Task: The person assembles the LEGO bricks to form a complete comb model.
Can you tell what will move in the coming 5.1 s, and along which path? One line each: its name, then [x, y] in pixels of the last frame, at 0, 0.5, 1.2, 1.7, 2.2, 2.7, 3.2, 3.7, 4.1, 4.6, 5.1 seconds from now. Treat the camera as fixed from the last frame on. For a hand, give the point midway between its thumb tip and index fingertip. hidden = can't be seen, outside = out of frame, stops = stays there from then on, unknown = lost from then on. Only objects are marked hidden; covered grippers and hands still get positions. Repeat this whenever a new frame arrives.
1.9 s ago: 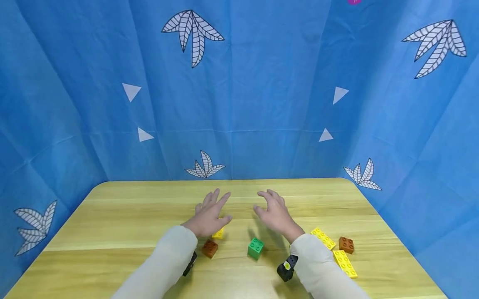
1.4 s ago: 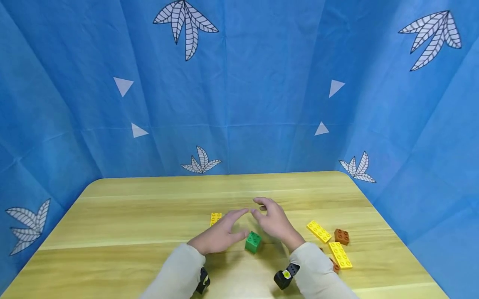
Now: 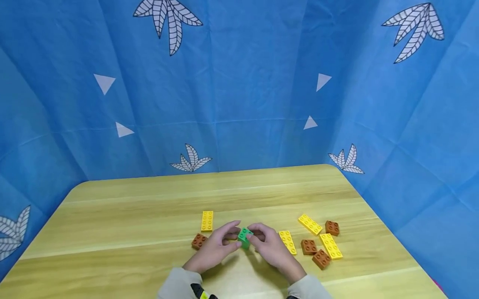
left hand: [243, 229] [245, 234] [246, 235] [247, 238] [248, 240] [248, 245] stops
right hand: [247, 229] [247, 232] [247, 233] [247, 233] [251, 231] [274, 224] [302, 227] [309, 239] [307, 242] stops

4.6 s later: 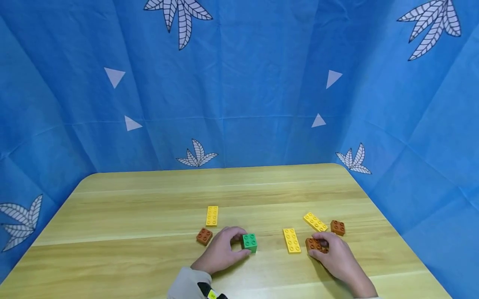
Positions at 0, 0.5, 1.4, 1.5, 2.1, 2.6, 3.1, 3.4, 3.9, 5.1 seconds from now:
brown square brick: [313, 246] [311, 243] [285, 232] [279, 232] [258, 238] [254, 237] stops
right hand: [311, 243] [311, 241] [285, 230] [279, 232] [259, 237] [255, 236] stops

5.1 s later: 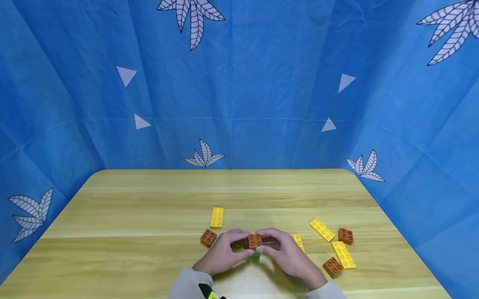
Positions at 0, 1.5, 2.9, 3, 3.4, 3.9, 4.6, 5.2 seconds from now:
yellow rectangular plate: [298, 243] [298, 243] [298, 243] [298, 243] [298, 245] [297, 245] [290, 236] [280, 234]
right hand: [257, 240] [257, 241] [298, 247] [299, 247] [297, 246] [300, 245] [293, 236] [282, 231]

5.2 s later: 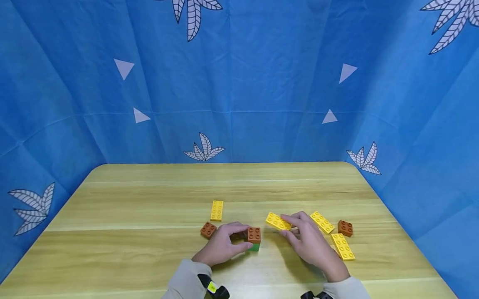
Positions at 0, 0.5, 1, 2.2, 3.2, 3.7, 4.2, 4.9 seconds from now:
yellow rectangular plate: [278, 223] [273, 225] [268, 229] [261, 232] stops
right hand: [282, 223] [276, 225] [272, 229] [265, 230] stops

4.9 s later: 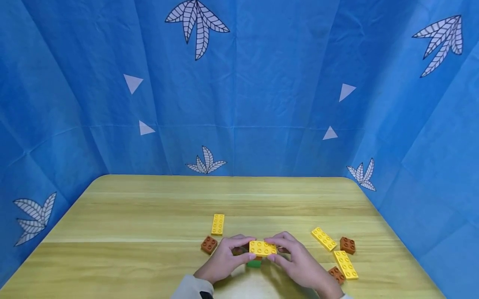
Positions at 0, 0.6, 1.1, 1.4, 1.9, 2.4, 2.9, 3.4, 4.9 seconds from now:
brown square brick: [336, 275] [336, 275] [336, 275] [336, 275] [336, 275] [336, 275] [337, 275] [336, 276] [311, 253]
right hand: [266, 246] [266, 245] [267, 245] [268, 245] [293, 247] [320, 256] [334, 270] [337, 274] [312, 248]

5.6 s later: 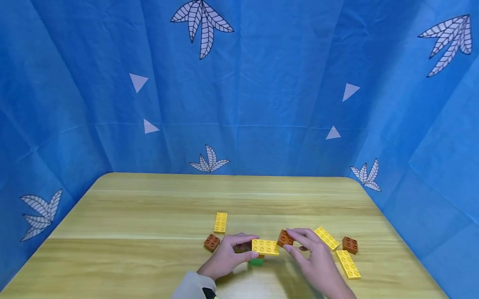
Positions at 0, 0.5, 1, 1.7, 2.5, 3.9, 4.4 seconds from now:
brown square brick: [285, 239] [274, 241] [268, 241] [262, 241] stops
right hand: [286, 236] [274, 238] [267, 239] [261, 238] stops

